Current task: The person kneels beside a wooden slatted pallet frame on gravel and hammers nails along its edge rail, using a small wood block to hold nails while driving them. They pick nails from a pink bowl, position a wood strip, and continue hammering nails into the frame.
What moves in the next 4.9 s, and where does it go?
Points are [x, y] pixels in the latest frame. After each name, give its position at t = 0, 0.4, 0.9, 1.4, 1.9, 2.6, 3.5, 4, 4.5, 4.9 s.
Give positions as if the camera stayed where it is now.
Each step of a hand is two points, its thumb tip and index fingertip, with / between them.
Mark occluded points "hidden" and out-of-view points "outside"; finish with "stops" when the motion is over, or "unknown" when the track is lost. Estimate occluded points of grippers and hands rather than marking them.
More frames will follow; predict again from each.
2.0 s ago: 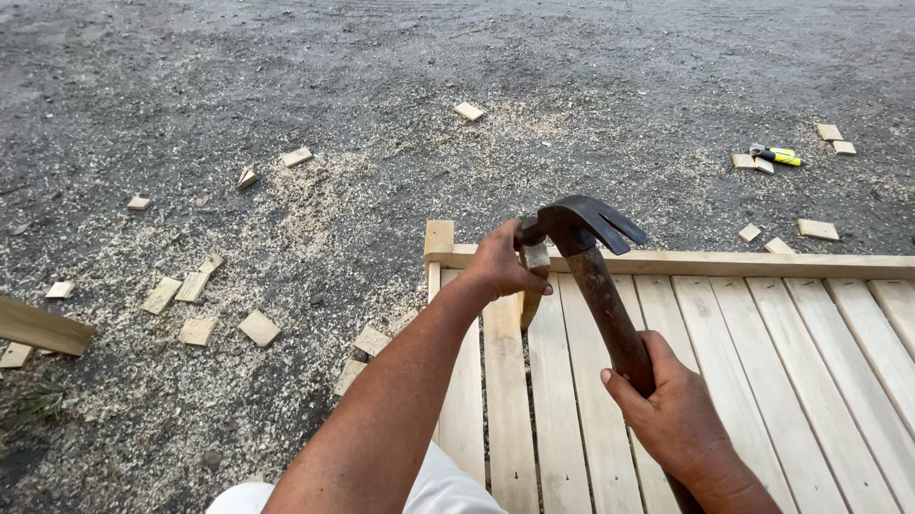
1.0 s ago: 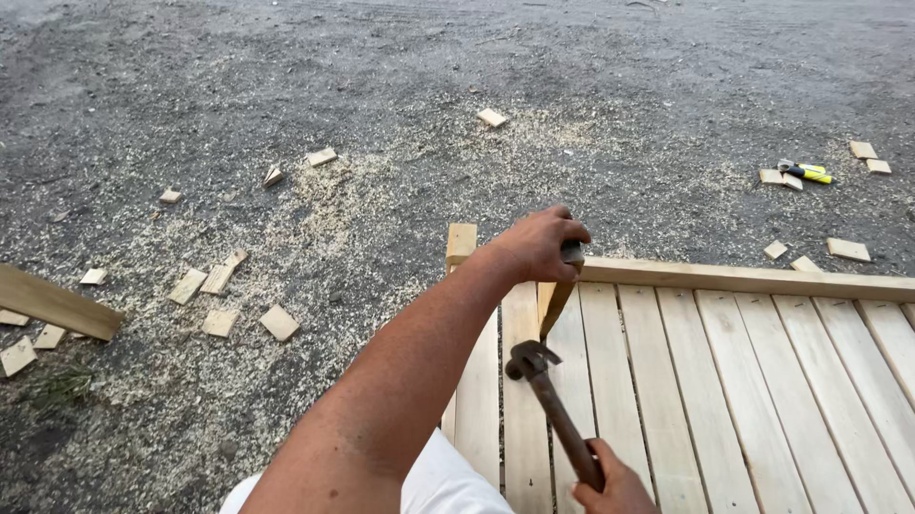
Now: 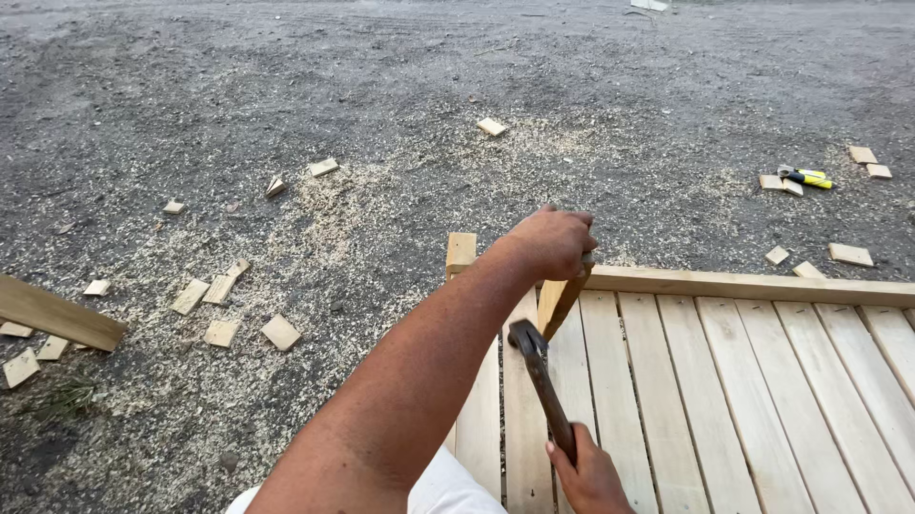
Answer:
claw hammer with dark wooden handle: [552, 404] [553, 373] [558, 362] [552, 358] [548, 364] [544, 372] [575, 375] [565, 354] [578, 341] [579, 337]
tapered wooden wedge: [562, 296] [569, 291] [570, 289] [569, 290] [566, 295] [564, 299] [518, 262] [507, 253] stops
left hand: [588, 270]/[589, 263] [587, 266]/[584, 265] [590, 262]/[588, 261] [592, 259]/[589, 257] [578, 270]/[587, 261] [579, 271]/[589, 235] [536, 226]/[543, 184] [514, 224]/[518, 191] [525, 229]/[524, 195] [516, 223]/[516, 188]
right hand: [550, 441]/[561, 442] [538, 381]/[557, 379] [544, 368]/[563, 369] [540, 364]/[558, 369] [537, 373]/[556, 375] [534, 387]/[553, 388] [567, 398]/[584, 410] [557, 368]/[574, 379] [566, 348]/[580, 347] [569, 344]/[584, 355]

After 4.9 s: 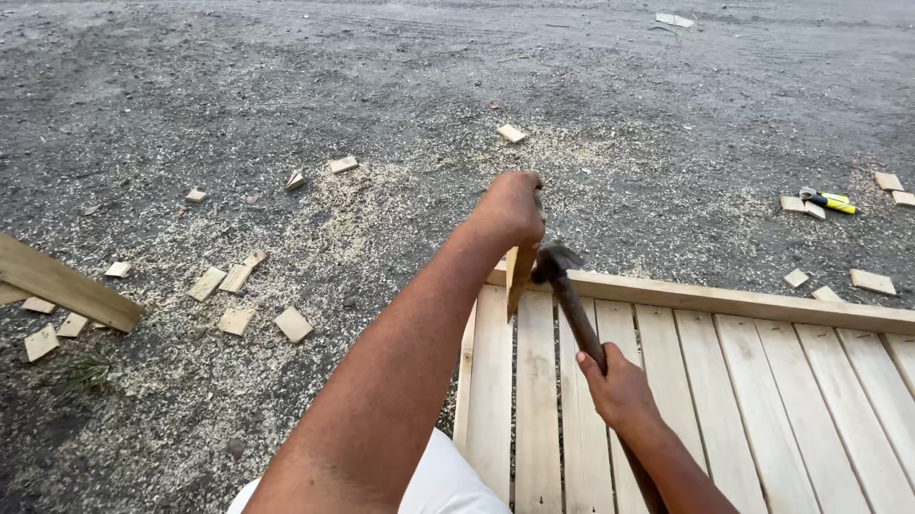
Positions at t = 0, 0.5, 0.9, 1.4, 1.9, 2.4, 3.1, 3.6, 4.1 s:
claw hammer with dark wooden handle: [590, 347] [595, 350] [593, 371] [669, 392] [666, 394] [670, 388] [713, 374] [740, 369] [726, 378]
tapered wooden wedge: [520, 260] [521, 261] [518, 262] [579, 269] [606, 309] [631, 335] [616, 335] [621, 333] [624, 339]
left hand: [534, 229]/[537, 194] [536, 226]/[542, 197] [532, 235]/[533, 194] [585, 272]/[583, 206] [610, 314]/[609, 249] [647, 359]/[626, 290] [631, 348]/[614, 289] [639, 348]/[617, 286] [639, 353]/[618, 295]
right hand: [580, 354]/[595, 366] [584, 357]/[599, 377] [583, 374]/[590, 392] [660, 390]/[654, 413] [655, 391]/[652, 415] [658, 390]/[657, 415] [701, 454]/[742, 452] [718, 444]/[756, 440] [722, 466]/[755, 460]

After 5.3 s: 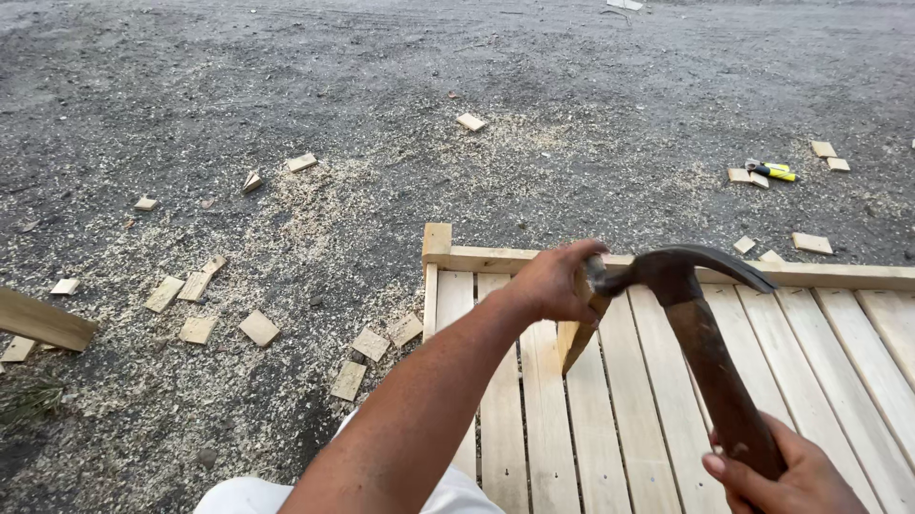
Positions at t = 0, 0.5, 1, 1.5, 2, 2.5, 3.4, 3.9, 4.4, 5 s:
claw hammer with dark wooden handle: [715, 371] [587, 427] [561, 358] [551, 361] [549, 358] [546, 357] [544, 357] [549, 354] [539, 350] [544, 380]
tapered wooden wedge: [583, 317] [588, 310] [593, 309] [589, 312] [591, 317] [589, 319] [589, 315] [592, 314] [587, 315] [607, 253]
left hand: [596, 330]/[603, 252] [597, 312]/[603, 268] [611, 306]/[626, 258] [609, 307]/[623, 259] [612, 313]/[624, 271] [606, 312]/[621, 275] [605, 310]/[620, 273] [606, 309]/[620, 270] [597, 310]/[612, 268] [627, 231]/[620, 192]
right hand: [709, 457]/[730, 439] [599, 485]/[616, 474] [545, 368]/[568, 355] [535, 376]/[559, 365] [531, 360]/[546, 360] [529, 371]/[553, 359] [528, 377]/[549, 366] [532, 362]/[553, 358] [525, 359]/[546, 358] [541, 411]/[558, 398]

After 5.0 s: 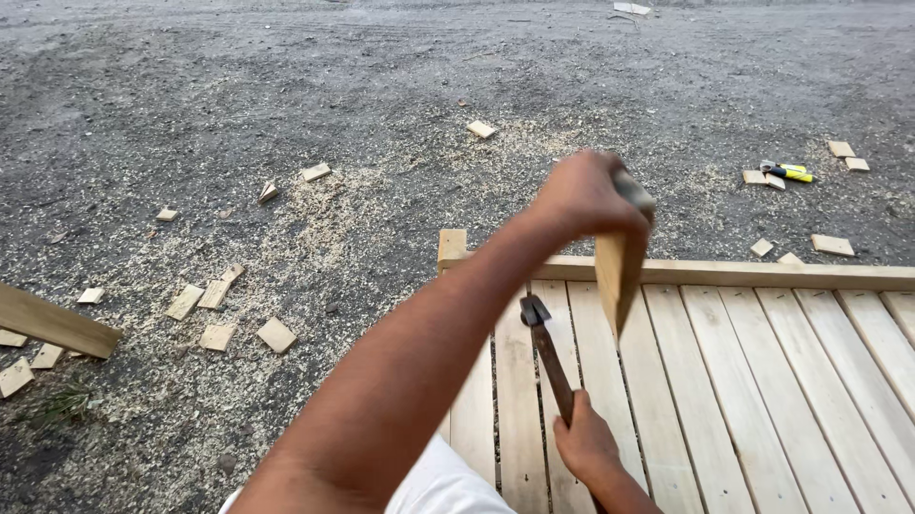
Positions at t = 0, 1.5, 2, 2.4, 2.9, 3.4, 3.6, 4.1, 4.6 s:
claw hammer with dark wooden handle: [559, 385] [614, 320] [600, 332] [593, 352] [603, 338] [641, 355] [647, 359] [652, 333] [639, 333]
tapered wooden wedge: [622, 257] [512, 255] [510, 258] [508, 258] [507, 257] [535, 258] [569, 264] [580, 271] [577, 288]
left hand: [642, 234]/[634, 196] [527, 237]/[512, 194] [526, 237]/[511, 194] [520, 242]/[504, 204] [515, 236]/[500, 205] [547, 252]/[531, 200] [578, 273]/[571, 211] [593, 275]/[573, 224] [571, 280]/[559, 259]
right hand: [557, 417]/[574, 404] [606, 351]/[614, 354] [591, 339]/[597, 349] [581, 353]/[599, 363] [591, 340]/[604, 358] [636, 355]/[638, 375] [644, 363]/[644, 382] [651, 339]/[646, 360] [636, 356]/[653, 373]

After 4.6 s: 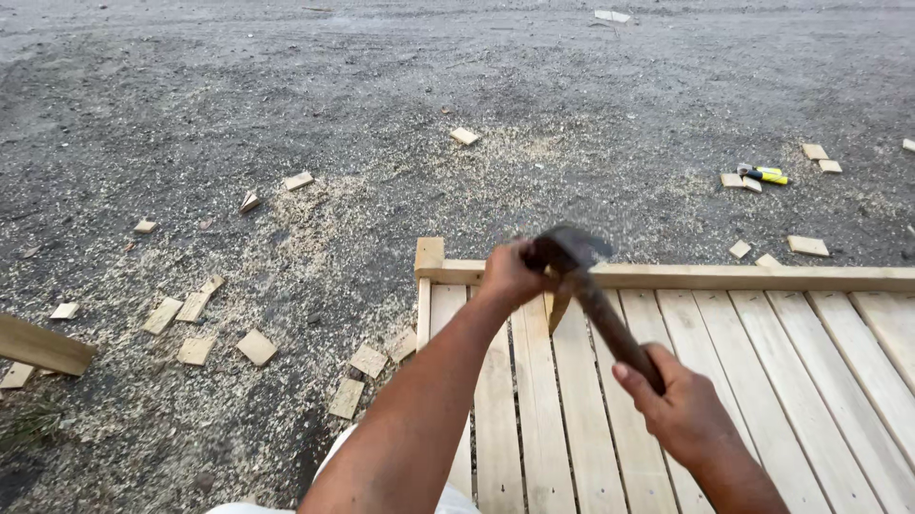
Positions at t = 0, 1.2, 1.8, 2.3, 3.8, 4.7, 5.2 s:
claw hammer with dark wooden handle: [618, 338] [654, 379] [576, 370] [584, 374] hidden hidden hidden
tapered wooden wedge: [559, 294] [503, 247] stops
left hand: [552, 286]/[540, 265] [532, 402]/[529, 379] [503, 384]/[501, 361] [483, 359]/[483, 325] [494, 269]/[509, 225] [518, 303]/[537, 285] [506, 310]/[531, 304]
right hand: [614, 362]/[632, 378] [640, 392]/[638, 411] [565, 392]/[573, 398] [570, 399]/[578, 404] [531, 234]/[566, 219] [546, 239]/[578, 228] [534, 247]/[566, 233]

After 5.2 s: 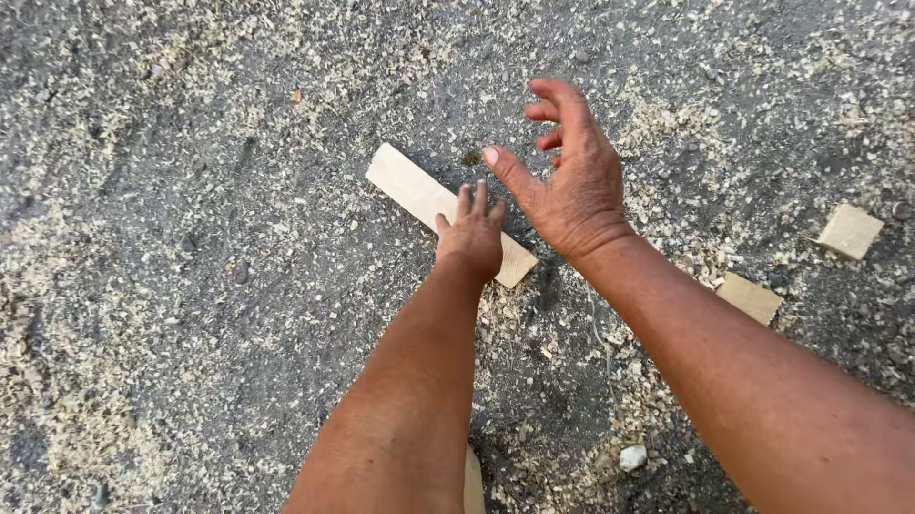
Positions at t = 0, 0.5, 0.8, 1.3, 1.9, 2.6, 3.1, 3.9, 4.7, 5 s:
claw hammer with dark wooden handle: hidden hidden hidden hidden [717, 474] [717, 474] [717, 474] [714, 444] [744, 406] [828, 394]
tapered wooden wedge: [448, 211] [443, 223] [436, 229] [440, 317] hidden hidden hidden hidden hidden hidden
left hand: [475, 238]/[502, 198] [482, 264]/[498, 231] [493, 255]/[498, 204] [511, 247]/[489, 182] [477, 252]/[410, 168] outside outside [808, 495]/[751, 332] [741, 493]/[589, 357] [742, 512]/[578, 382]
right hand: [489, 156]/[536, 86] [509, 176]/[555, 111] [493, 200]/[515, 142] [492, 222]/[488, 193] [418, 291]/[408, 259] unknown

